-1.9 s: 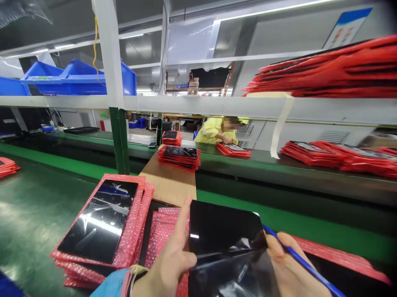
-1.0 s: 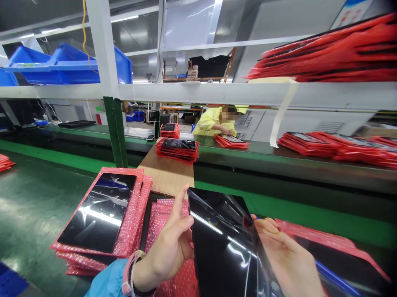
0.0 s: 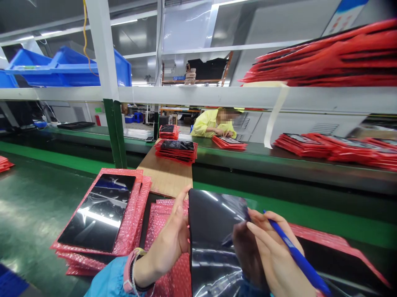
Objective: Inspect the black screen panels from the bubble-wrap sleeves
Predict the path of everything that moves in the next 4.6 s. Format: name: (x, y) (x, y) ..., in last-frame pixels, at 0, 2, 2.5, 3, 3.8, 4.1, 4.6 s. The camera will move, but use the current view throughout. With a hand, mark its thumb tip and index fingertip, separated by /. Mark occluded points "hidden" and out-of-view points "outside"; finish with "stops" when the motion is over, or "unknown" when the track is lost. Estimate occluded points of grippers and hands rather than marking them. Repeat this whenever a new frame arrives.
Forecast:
black screen panel: (222, 252) (94, 221) (107, 213) stops
black screen panel: hidden (181, 261) (181, 261) (177, 262) (180, 253) (192, 245) (218, 228)
blue pen: (298, 256) (282, 287) (271, 292) (227, 289) (258, 286) outside (341, 281)
left hand: (181, 201)/(189, 186) (103, 190)/(106, 190) (106, 189)/(101, 178) (149, 277)/(148, 252) (166, 246)/(161, 227) (176, 233)/(172, 213) (204, 224)/(189, 186)
right hand: (248, 221)/(265, 217) (272, 268)/(258, 249) (244, 261)/(229, 259) (195, 272)/(209, 291) (241, 259)/(224, 271) (253, 250)/(233, 251) (255, 229)/(253, 229)

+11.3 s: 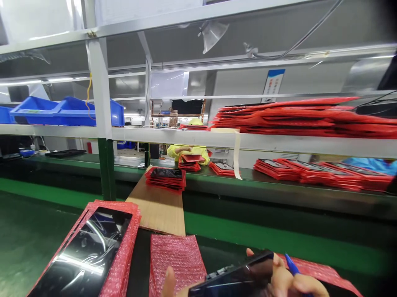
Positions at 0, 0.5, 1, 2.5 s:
black screen panel: hidden hidden (213, 277) outside
blue pen: hidden hidden (273, 272) (240, 277)

